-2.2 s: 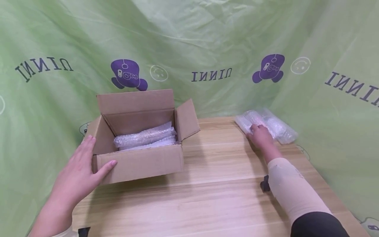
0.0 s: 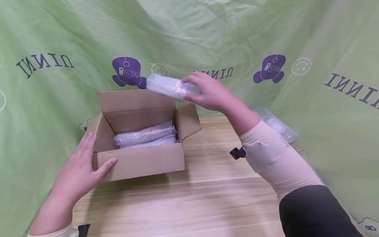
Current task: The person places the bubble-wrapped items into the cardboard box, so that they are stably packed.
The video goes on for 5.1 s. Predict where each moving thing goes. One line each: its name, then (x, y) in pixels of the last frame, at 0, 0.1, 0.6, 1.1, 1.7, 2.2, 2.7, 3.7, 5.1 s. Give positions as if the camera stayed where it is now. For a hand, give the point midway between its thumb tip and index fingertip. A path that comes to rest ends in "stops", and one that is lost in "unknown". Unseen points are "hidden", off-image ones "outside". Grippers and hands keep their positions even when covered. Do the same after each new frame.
bubble-wrapped item with pink spot: (172, 87) (164, 90) (148, 117) (145, 136) (147, 136) stops
right hand: (182, 90) (175, 92) (153, 114) (152, 134) (153, 133) (153, 136) (153, 121) (244, 91) (260, 133)

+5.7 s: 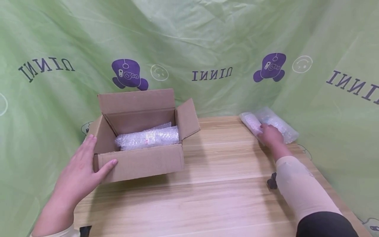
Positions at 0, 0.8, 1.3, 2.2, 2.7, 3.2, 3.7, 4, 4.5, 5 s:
bubble-wrapped pink item: (256, 127) (240, 112) (213, 95) (144, 125) (146, 139) (145, 141) (146, 141) stops
right hand: (261, 129) (246, 115) (226, 100) (158, 122) (154, 137) (150, 140) (151, 140) (152, 139) (166, 111) (218, 82)

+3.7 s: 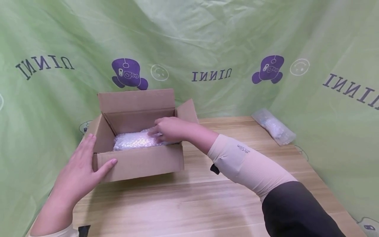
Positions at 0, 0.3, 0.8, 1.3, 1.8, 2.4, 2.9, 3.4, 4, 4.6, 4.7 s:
bubble-wrapped pale blue item: (274, 126) (274, 126) (274, 126) hidden hidden (271, 125) (274, 125) (271, 125) (267, 126) (248, 114) (243, 109)
right hand: (151, 139) (152, 139) (166, 111) (218, 82) (253, 103) (273, 123) (278, 132) (276, 132) (274, 132) (258, 121) (254, 117)

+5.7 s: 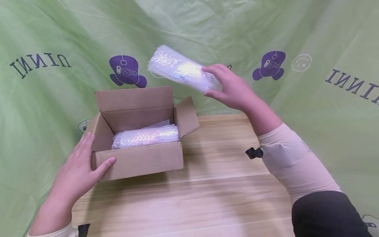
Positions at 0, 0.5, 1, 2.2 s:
bubble-wrapped pale blue item: (183, 70) (146, 94) (142, 120) (141, 123)
right hand: (203, 81) (166, 97) (156, 118) (152, 126)

